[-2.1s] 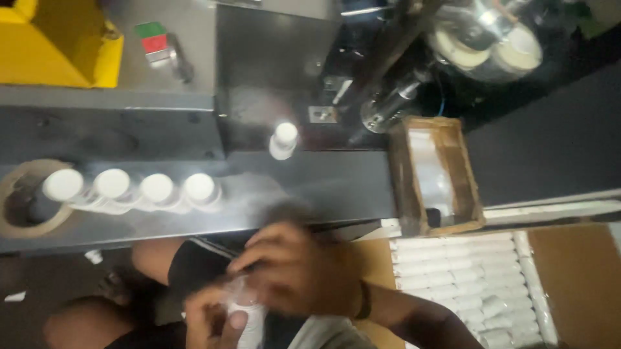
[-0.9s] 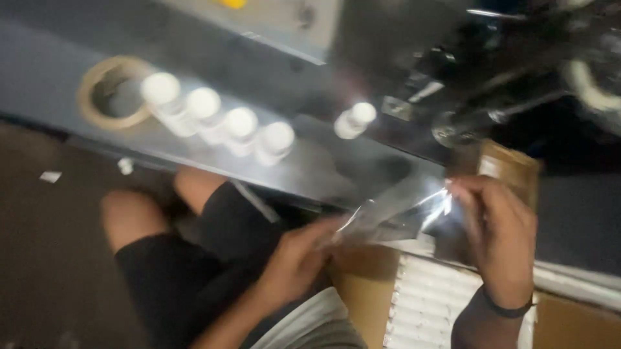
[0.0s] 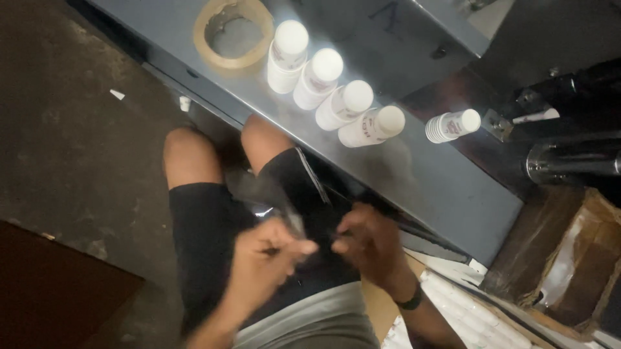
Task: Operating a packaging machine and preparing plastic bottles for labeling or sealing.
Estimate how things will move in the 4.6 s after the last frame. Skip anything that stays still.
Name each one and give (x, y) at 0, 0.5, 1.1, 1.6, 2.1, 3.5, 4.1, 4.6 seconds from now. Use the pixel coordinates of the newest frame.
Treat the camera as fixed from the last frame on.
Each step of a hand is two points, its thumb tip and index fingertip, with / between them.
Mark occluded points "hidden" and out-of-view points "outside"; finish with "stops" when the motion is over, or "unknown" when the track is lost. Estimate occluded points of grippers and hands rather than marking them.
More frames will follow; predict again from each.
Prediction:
stack of white paper cups: (373, 127) (373, 127) (373, 127) (389, 250) (319, 266) hidden hidden hidden
clear plastic sleeve: (286, 218) (310, 209) (374, 115) (388, 248) (319, 265) hidden hidden hidden
clear plastic sleeve: hidden hidden hidden hidden hidden (264, 161) (290, 182) (317, 179)
left hand: (297, 246)/(293, 250) (309, 206)/(302, 204) (351, 178)/(367, 161) (341, 246)/(341, 219) (333, 236)/(338, 219) (269, 209)/(265, 209) (290, 196)/(286, 202) (303, 190)/(293, 196)
right hand: (340, 232)/(351, 220) (332, 243)/(335, 241) (414, 134)/(424, 122) (299, 283)/(310, 273) (341, 239)/(338, 229) (341, 241)/(355, 246) (325, 211)/(334, 187) (337, 184)/(331, 181)

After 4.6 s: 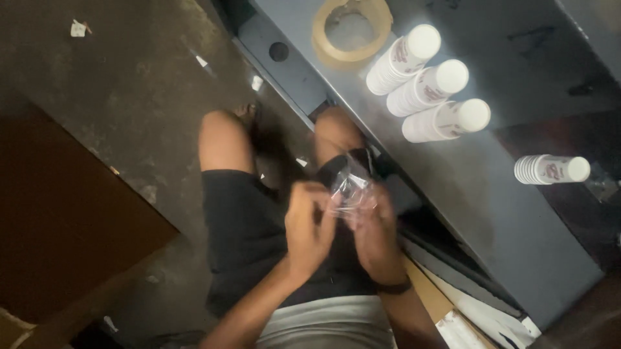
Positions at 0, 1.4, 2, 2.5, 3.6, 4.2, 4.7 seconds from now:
stack of white paper cups: (446, 120) hidden (395, 260) hidden hidden hidden hidden
stack of white paper cups: hidden hidden outside outside (420, 129) (413, 128) (410, 128)
stack of white paper cups: hidden hidden hidden hidden hidden (538, 165) (561, 155)
clear plastic sleeve: (351, 189) (355, 222) (366, 248) hidden hidden hidden hidden
left hand: (338, 198)/(328, 202) (371, 220)/(382, 199) (375, 225)/(381, 203) unknown
right hand: (367, 198)/(361, 194) (352, 233)/(351, 232) (408, 250)/(411, 221) outside (413, 145)/(456, 93) (450, 164)/(509, 137) (510, 161)/(557, 150)

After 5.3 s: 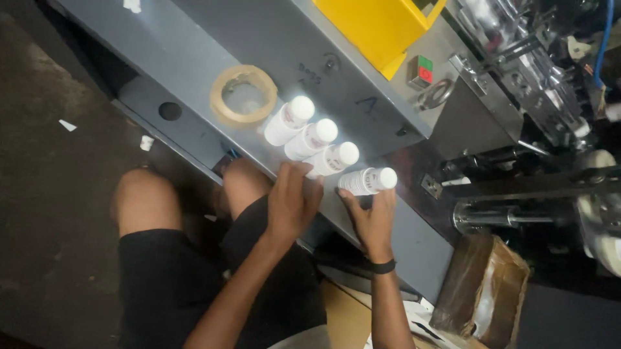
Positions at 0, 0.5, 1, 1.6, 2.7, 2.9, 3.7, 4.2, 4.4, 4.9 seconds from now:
stack of white paper cups: (332, 160) (332, 160) (332, 160) (332, 160) (332, 160) (332, 160) (283, 164) (333, 237) (260, 251) (285, 258)
stack of white paper cups: (371, 180) (379, 154) stops
short stack of paper cups: (350, 183) (362, 162) stops
clear plastic sleeve: hidden hidden (471, 280) (381, 225) (247, 232) (239, 227) (292, 157) (313, 240) (268, 244) (289, 258)
left hand: (320, 181)/(309, 166) (294, 164)/(285, 161) (300, 177)/(291, 172) (321, 229)/(328, 221) (241, 218)/(234, 215) (248, 226)/(241, 234) (246, 202)/(253, 181) (269, 252)/(281, 226) (275, 259)/(282, 224) (250, 243)/(252, 237)
right hand: (343, 193)/(363, 179) (416, 201)/(437, 186) (484, 277)/(483, 275) (432, 209)/(436, 209) (274, 241)/(270, 244) (247, 236)/(249, 234) (275, 206)/(278, 199) (257, 252)/(255, 249) (308, 205)/(301, 198) (386, 223)/(380, 213)

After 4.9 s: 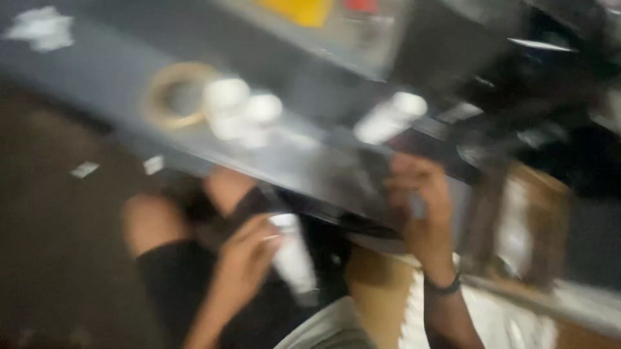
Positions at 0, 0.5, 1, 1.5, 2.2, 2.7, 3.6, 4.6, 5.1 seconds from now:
stack of white paper cups: (260, 118) (260, 118) (260, 118) (260, 118) (260, 118) (260, 118) (260, 118) (232, 226) (239, 221)
stack of white paper cups: (293, 256) (483, 338) hidden hidden hidden hidden hidden hidden hidden
clear plastic sleeve: (293, 256) (483, 338) hidden hidden hidden hidden hidden hidden hidden
clear plastic sleeve: hidden (522, 225) (449, 239) (305, 215) (169, 247) (215, 220) (221, 176) (224, 252) (238, 220)
left hand: (272, 243)/(275, 235) (356, 278)/(358, 274) (385, 249)/(409, 227) (302, 212)/(298, 220) (146, 251)/(158, 247) (203, 241)/(199, 240) (212, 191)/(202, 182) (204, 220)/(214, 211) (238, 251)/(235, 227)
right hand: (399, 187)/(391, 177) (533, 219)/(533, 216) (497, 241)/(492, 229) (294, 229)/(303, 196) (255, 207)/(265, 198) (243, 218)/(248, 210) (233, 165)/(223, 160) (212, 223)/(215, 213) (246, 229)/(236, 208)

